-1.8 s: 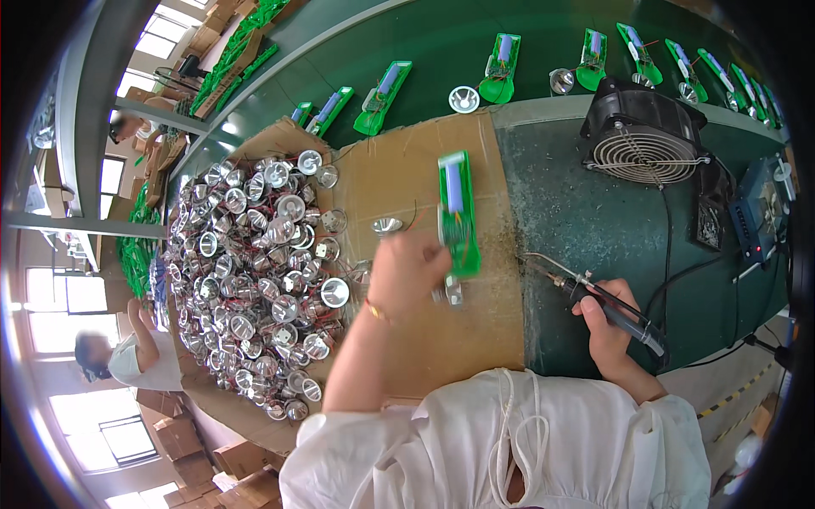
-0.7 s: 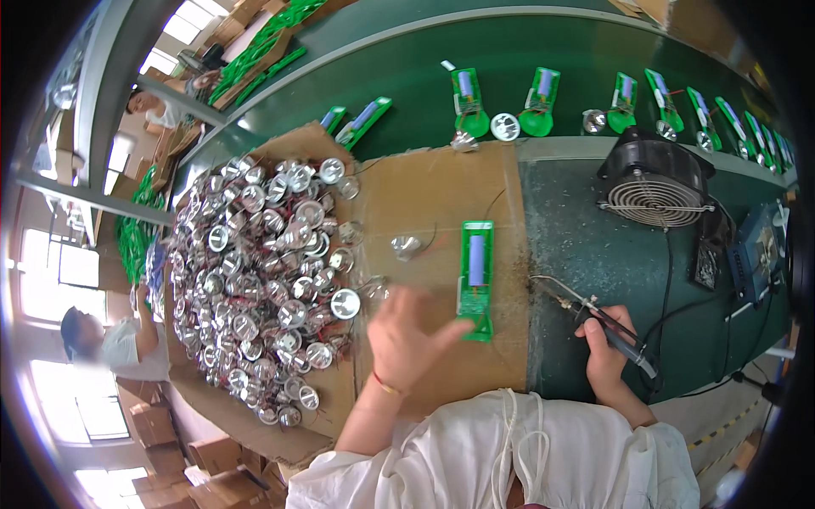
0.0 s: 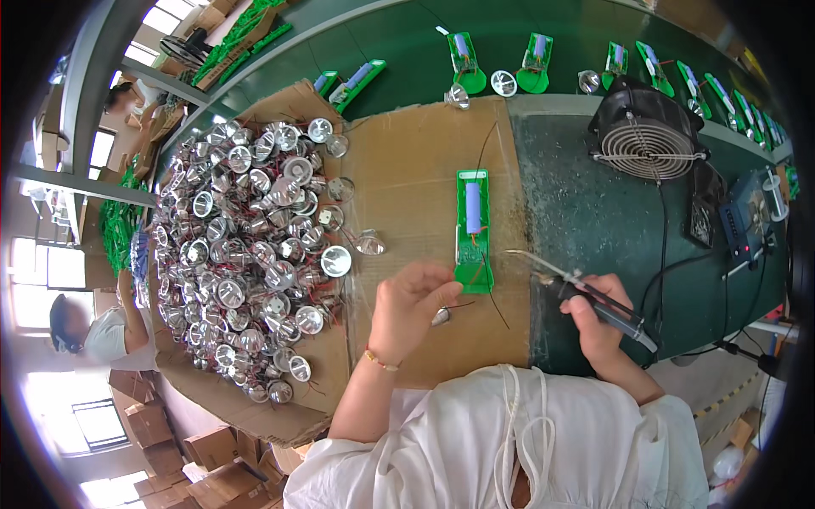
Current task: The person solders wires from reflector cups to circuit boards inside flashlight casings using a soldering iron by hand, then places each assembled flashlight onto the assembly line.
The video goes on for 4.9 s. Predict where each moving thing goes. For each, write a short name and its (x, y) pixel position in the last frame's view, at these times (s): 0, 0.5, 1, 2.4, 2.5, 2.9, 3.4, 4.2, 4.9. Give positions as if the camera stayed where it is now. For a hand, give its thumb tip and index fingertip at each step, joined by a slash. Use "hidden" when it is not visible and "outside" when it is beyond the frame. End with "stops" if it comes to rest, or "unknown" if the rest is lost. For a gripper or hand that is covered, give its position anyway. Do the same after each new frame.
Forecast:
soldering iron with solder feeder: (599, 303) (568, 309) (584, 303) (571, 295) (571, 295) (583, 296) (616, 289) (607, 298) (605, 293)
green flashlight casing with battery: (474, 232) (474, 232) (474, 232) (474, 232) (474, 232) (474, 232) (459, 161) (471, 49) (471, 49)
silver reflector cup with wires: (439, 314) hidden hidden (460, 311) (459, 312) (455, 312) (436, 238) hidden hidden
small white plastic piece: (442, 31) (442, 31) (442, 31) (442, 31) (442, 31) (442, 31) (442, 31) (470, 1) (490, 25)
left hand: (451, 276)/(448, 279) (467, 267)/(460, 269) (467, 268)/(461, 271) (461, 267)/(455, 273) (461, 267)/(455, 272) (458, 267)/(451, 272) (435, 202)/(432, 206) (463, 17)/(458, 9) (481, 37)/(477, 35)
right hand: (569, 300)/(579, 290) (537, 301)/(547, 293) (560, 294)/(569, 287) (539, 282)/(548, 281) (538, 283)/(547, 281) (552, 282)/(558, 279) (588, 276)/(594, 274) (576, 291)/(591, 284) (581, 280)/(590, 277)

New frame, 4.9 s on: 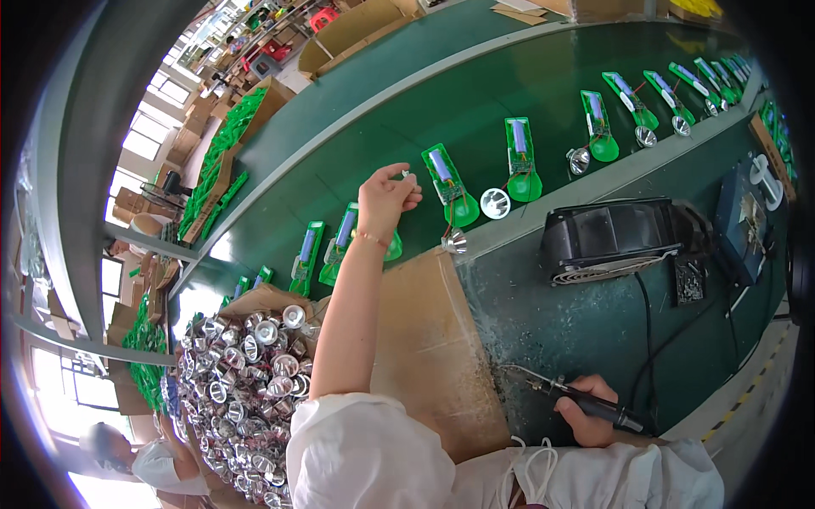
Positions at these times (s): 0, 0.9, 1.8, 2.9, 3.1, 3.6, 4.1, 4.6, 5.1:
soldering iron with solder feeder: (588, 403) (587, 415) (593, 410) (590, 404) (586, 428) (542, 460) stops
green flashlight casing with battery: (450, 186) (455, 185) (486, 189) stops
silver reflector cup with wires: hidden hidden hidden (342, 426) (370, 440) (443, 471) (450, 470) stops
left hand: (409, 173)/(407, 167) (435, 139)/(423, 157) (363, 166)/(350, 164) (336, 410)/(329, 413) (341, 393)/(338, 394) (439, 439)/(438, 434) (444, 434)/(440, 438) stops
right hand: (561, 401)/(571, 392) (552, 417)/(569, 405) (560, 410)/(573, 400) (566, 399)/(572, 389) (557, 426)/(565, 415) (510, 461)/(519, 448) (510, 458)/(521, 448) (519, 458)/(530, 447) (511, 458)/(519, 447)

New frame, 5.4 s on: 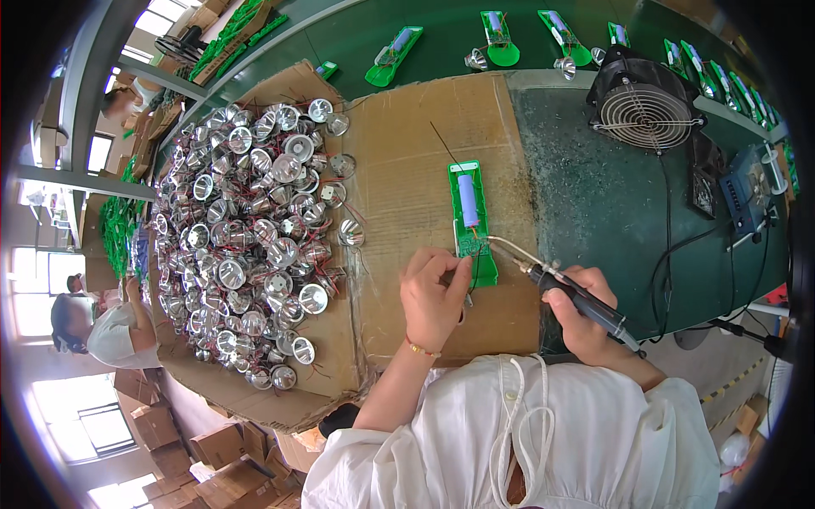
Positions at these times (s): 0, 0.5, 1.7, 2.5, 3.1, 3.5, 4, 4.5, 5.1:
soldering iron with solder feeder: (581, 299) (629, 263) (576, 289) (585, 287) (610, 270) (608, 267) (613, 269) (609, 287) (585, 304)
green flashlight casing with battery: (471, 223) (471, 223) (471, 223) (471, 223) (484, 49) (505, 29) stops
green flashlight casing with battery: (393, 56) (393, 56) (393, 56) (393, 56) (393, 56) (439, 49) (477, 229) stops
silver reflector cup with wires: (465, 307) (467, 307) (455, 312) (455, 310) (470, 91) (492, 57) stops
silver reflector cup with wires: (350, 233) (350, 233) (350, 233) (350, 233) (350, 233) (350, 233) (350, 233) (350, 231) (439, 284)
left hand: (465, 260)/(458, 267) (463, 261)/(456, 266) (463, 266)/(457, 268) (465, 265)/(458, 268) (460, 82)/(451, 86) (432, 102)/(405, 84) (364, 247)/(348, 229) (358, 253)/(356, 246) (460, 273)/(457, 276)
right hand: (552, 294)/(560, 282) (608, 254)/(618, 236) (540, 284)/(550, 276) (558, 279)/(565, 269) (579, 262)/(589, 258) (580, 259)/(588, 254) (586, 256)/(591, 253) (581, 276)/(587, 267) (553, 299)/(560, 287)

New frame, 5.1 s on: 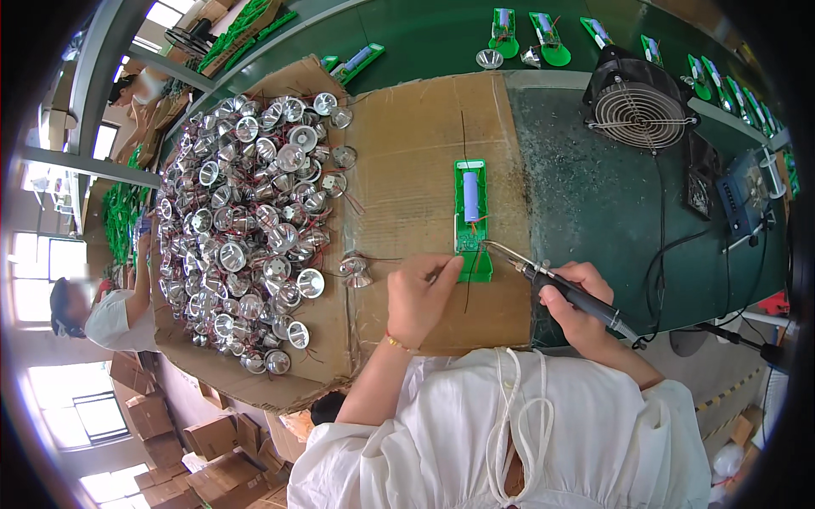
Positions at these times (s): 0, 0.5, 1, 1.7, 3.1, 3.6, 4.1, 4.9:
soldering iron with solder feeder: (577, 296) (571, 294) (584, 291) (571, 286) (586, 282) (604, 271) (603, 270) (608, 279)
green flashlight casing with battery: (472, 221) (472, 221) (472, 221) (472, 221) (472, 221) (483, 73) (504, 40) (504, 40)
green flashlight casing with battery: (357, 64) (357, 64) (357, 64) (357, 64) (357, 64) (357, 64) (397, 66) (466, 219)
silver reflector cup with wires: (433, 274) (443, 274) (440, 276) hidden hidden (481, 116) (478, 62) (478, 62)
left hand: (454, 263)/(451, 266) (465, 261)/(461, 261) (464, 264)/(457, 259) (463, 258)/(453, 266) (462, 259)/(451, 268) (454, 90)/(448, 100) (380, 100)/(373, 102) (380, 259)/(378, 252)
right hand: (545, 290)/(552, 279) (539, 286)/(546, 282) (555, 283)/(562, 276) (536, 278)/(544, 274) (558, 273)/(566, 265) (572, 259)/(580, 255) (570, 257)/(576, 252) (579, 262)/(585, 258)

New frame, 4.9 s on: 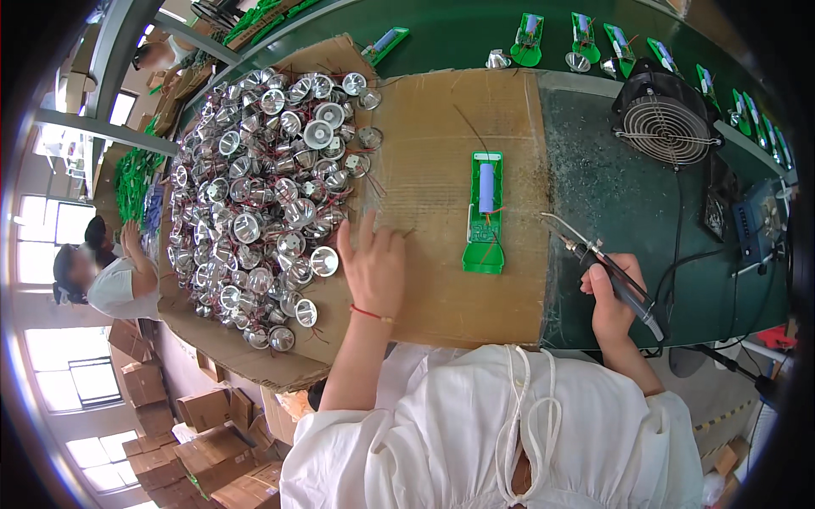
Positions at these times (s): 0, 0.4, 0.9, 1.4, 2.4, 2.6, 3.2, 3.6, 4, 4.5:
soldering iron with solder feeder: (621, 286) (590, 299) (581, 294) (588, 291) (583, 283) (585, 282) (584, 284) (594, 291) (589, 296) (615, 275)
silver reflector cup with wires: hidden (459, 288) (453, 265) hidden hidden hidden hidden hidden hidden hidden
left hand: (397, 244)/(396, 236) (467, 260)/(461, 264) (474, 252)/(466, 260) (475, 252)/(467, 260) stops
right hand: (595, 267)/(601, 263) (560, 288)/(569, 280) (548, 283)/(558, 276) (556, 280)/(567, 274) (550, 268)/(557, 267) (554, 267)/(560, 266) (554, 269)/(561, 266) (560, 275)/(567, 272) (561, 283)/(568, 277) (597, 263)/(608, 255)

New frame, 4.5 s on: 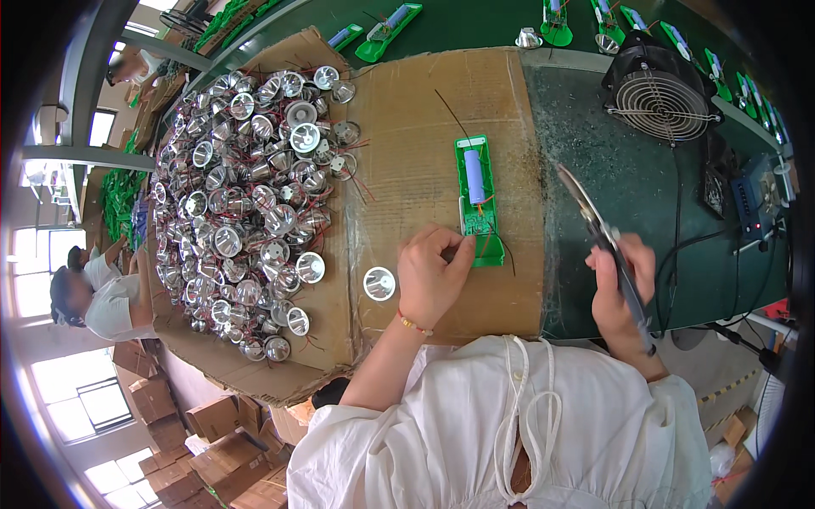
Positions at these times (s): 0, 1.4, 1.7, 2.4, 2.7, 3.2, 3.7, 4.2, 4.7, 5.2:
soldering iron with solder feeder: (615, 262) (619, 260) (615, 246) (616, 265) (596, 281) (573, 267) (577, 269) (567, 262) (566, 263) (594, 277)
green flashlight casing with battery: (388, 32) (406, 20) (433, 101) (461, 194) stops
left hand: (469, 239)/(461, 250) (400, 48)/(376, 29) (431, 148)/(403, 108) (410, 270)/(406, 264) (440, 239)/(437, 237) (452, 235)/(449, 237) (452, 233)/(447, 238) stops
right hand: (596, 250)/(607, 241) (585, 246)/(593, 241) (592, 232)/(595, 232) (591, 248)/(594, 244) (555, 271)/(566, 260) (535, 259)/(545, 252) (542, 260)/(552, 255) (531, 256)/(541, 250) (529, 251)/(539, 249) (565, 269)/(575, 261)

